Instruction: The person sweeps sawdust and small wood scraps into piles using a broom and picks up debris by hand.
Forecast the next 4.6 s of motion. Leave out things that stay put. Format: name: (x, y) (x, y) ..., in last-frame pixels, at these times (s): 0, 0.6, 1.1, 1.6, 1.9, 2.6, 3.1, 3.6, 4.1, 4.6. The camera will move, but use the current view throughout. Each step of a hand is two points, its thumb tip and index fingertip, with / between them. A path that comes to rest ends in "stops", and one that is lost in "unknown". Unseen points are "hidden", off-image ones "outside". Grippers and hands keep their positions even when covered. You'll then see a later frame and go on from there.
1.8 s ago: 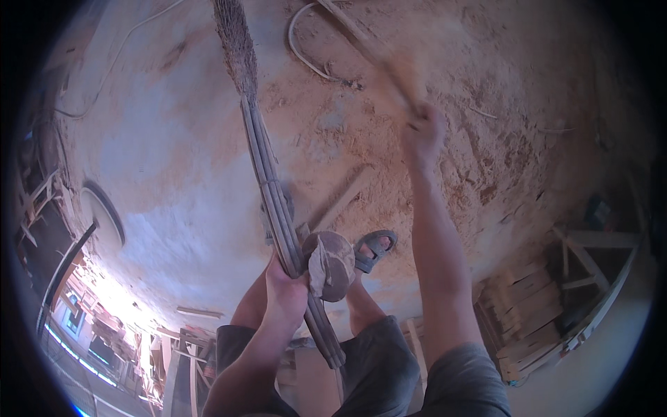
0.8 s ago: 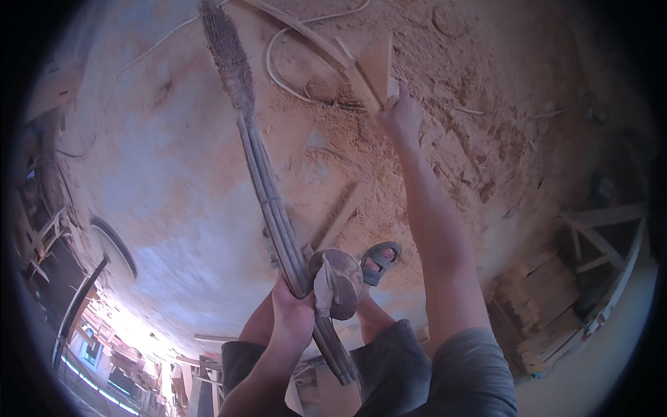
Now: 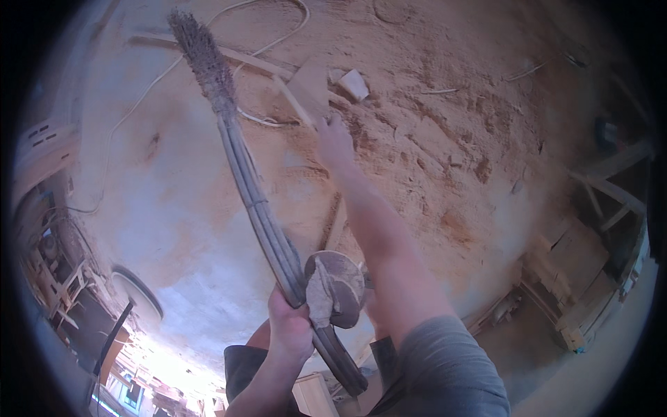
twig broom with bundled handle: (252, 196) (259, 205) (244, 208) (234, 217) (223, 208) (216, 222) (225, 218) (244, 226) (247, 309) (249, 303)
stack of round sanding discs: (335, 289) (332, 290) (319, 291) (311, 293) (308, 288) (301, 294) (304, 291) (329, 294) (322, 346) (303, 339)
triangular plywood scrap: (311, 89) (299, 102) (299, 102) (299, 102) (299, 102) (299, 102) (298, 97) (357, 148) (480, 229) (411, 205)
thin short wooden stick: (295, 102) (431, 128) (386, 52) (349, 61) (324, 69) (286, 84) (268, 71) (361, 98) (503, 203) (446, 190)
small pale wood block: (354, 85) (354, 85) (354, 85) (354, 85) (341, 89) (317, 96) (305, 89) (383, 119) (510, 219) (434, 177)
left hand: (315, 290)/(307, 267) (313, 289)/(311, 268) (301, 287)/(299, 268) (283, 287)/(291, 271) (288, 286)/(285, 270) (283, 291)/(285, 274) (288, 288)/(287, 269) (305, 292)/(306, 272) (309, 349)/(304, 337) (279, 343)/(291, 327)
right hand: (318, 137)/(317, 125) (419, 156)/(424, 147) (372, 90)/(383, 82) (384, 94)/(390, 93) (337, 98)/(341, 82) (315, 93)/(341, 70) (300, 106)/(319, 76) (372, 136)/(386, 121) (490, 235)/(503, 224) (427, 206)/(430, 198)

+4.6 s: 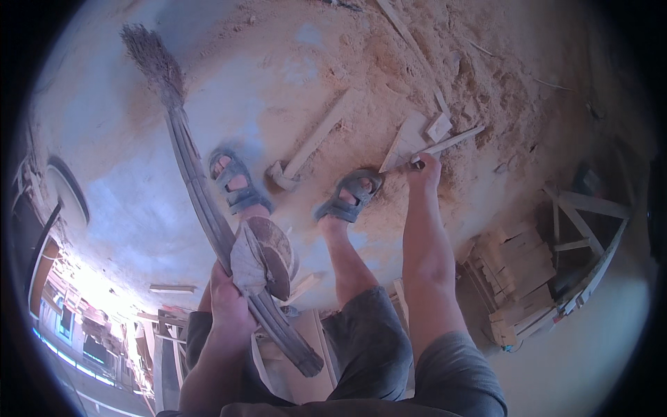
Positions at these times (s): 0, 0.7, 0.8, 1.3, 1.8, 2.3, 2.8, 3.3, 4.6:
twig broom with bundled handle: (200, 193) (204, 171) (204, 171) (208, 176) (192, 239) (190, 330) (178, 370) (190, 387) (148, 382)
stack of round sanding discs: (263, 259) (275, 246) (275, 246) (276, 247) (274, 281) (226, 330) (194, 381) (205, 404) (160, 384)
triangular plywood scrap: (407, 144) (434, 154) (436, 138) (428, 126) (404, 199) (241, 292) (145, 338) (134, 362) hidden
thin short wooden stick: (448, 143) (479, 154) (482, 131) (465, 98) (434, 160) hidden hidden hidden hidden
left hand: (231, 259)/(247, 238) (233, 249)/(252, 229) (232, 249)/(253, 229) (233, 249)/(258, 229) (262, 278)/(261, 264) (233, 340)/(233, 332) (201, 385)/(199, 380) (206, 406)/(210, 399) (157, 383)/(156, 382)
right hand: (425, 151)/(428, 145) (445, 154)/(443, 150) (454, 137)/(450, 135) (444, 118)/(446, 115) (438, 190)/(437, 175) (266, 310)/(248, 284) (133, 340)/(131, 330) (129, 365)/(128, 360) (178, 382)/(174, 368)

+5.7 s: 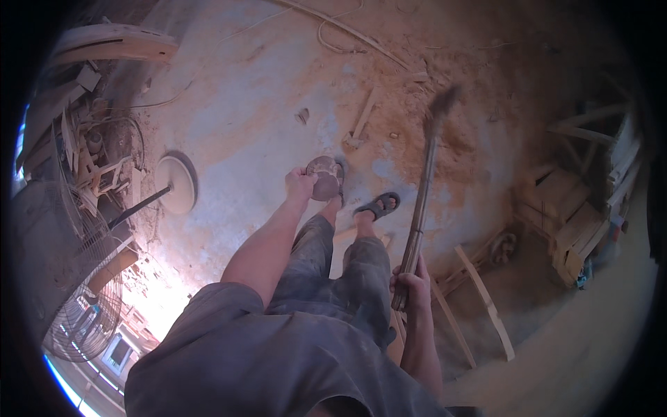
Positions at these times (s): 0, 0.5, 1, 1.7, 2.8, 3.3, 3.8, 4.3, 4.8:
twig broom with bundled handle: (423, 198) (395, 230) (405, 220) (373, 200) (443, 159) (488, 197) (505, 220) (489, 220) (482, 211)
stack of round sanding discs: (324, 178) (338, 157) (365, 144) (299, 160) (412, 175) (457, 215) (471, 228) (463, 227) (444, 216)
flat wooden plank with end block: (363, 117) (363, 117) (365, 110) (326, 127) (333, 134) stops
left hand: (313, 175)/(313, 173) (333, 152)/(336, 148) (364, 140)/(357, 136) (294, 158)/(294, 156) (396, 187)/(396, 177) (446, 231)/(453, 216) (467, 234)/(463, 230) (458, 212)/(457, 219) (429, 193)/(438, 197)
right hand: (402, 277)/(407, 251) (383, 291)/(388, 274) (396, 282)/(396, 274) (391, 277)/(397, 262) (426, 192)/(422, 190) (474, 227)/(463, 212) (485, 240)/(477, 228) (480, 243)/(466, 231) (465, 237)/(453, 227)

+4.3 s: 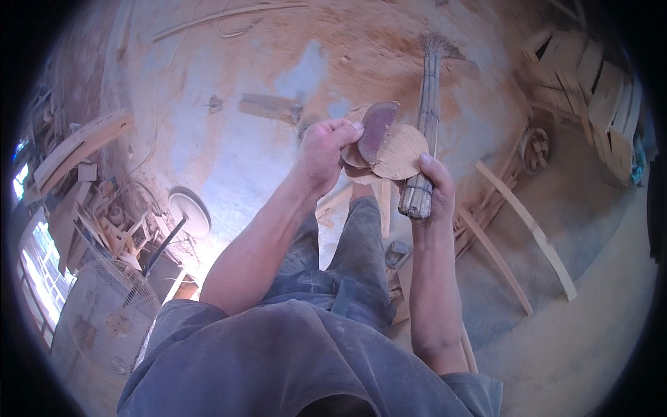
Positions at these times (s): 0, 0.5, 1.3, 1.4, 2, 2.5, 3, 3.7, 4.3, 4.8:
twig broom with bundled handle: (429, 115) (409, 107) (344, 99) (339, 97) (339, 92) (394, 99) (417, 58) (433, 85) (529, 67) (540, 45)
stack of round sanding discs: (382, 144) (345, 141) (297, 152) (290, 155) (299, 162) (296, 154) (327, 143) (362, 121) (416, 48) outside
left hand: (357, 126)/(360, 137) (301, 124)/(320, 122) (298, 157)/(307, 146) (287, 154)/(303, 151) (272, 152)/(295, 142) (267, 151)/(284, 145) (293, 138)/(302, 142) (341, 107)/(351, 118) (412, 39)/(404, 23) outside
right hand: (423, 157)/(405, 145) (391, 157)/(383, 148) (315, 154)/(324, 146) (304, 160)/(323, 148) (312, 166)/(334, 147) (354, 153)/(364, 142) (354, 141)/(379, 137) (383, 121)/(382, 120) (498, 106)/(500, 109) (529, 70)/(529, 73)

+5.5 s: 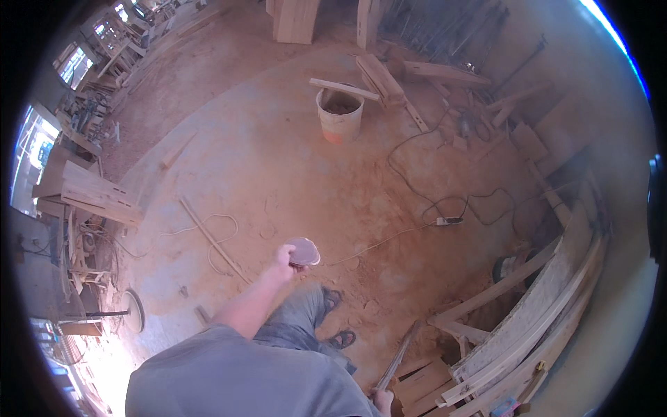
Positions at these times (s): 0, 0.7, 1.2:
twig broom with bundled handle: (397, 360) (376, 304) (361, 285)
stack of round sanding discs: (302, 252) (268, 185) (350, 150)
left hand: (294, 247)/(297, 244) (264, 180)/(268, 179) (350, 142)/(353, 145)
right hand: (372, 389)/(375, 390) (342, 335)/(352, 343) (318, 289)/(319, 300)

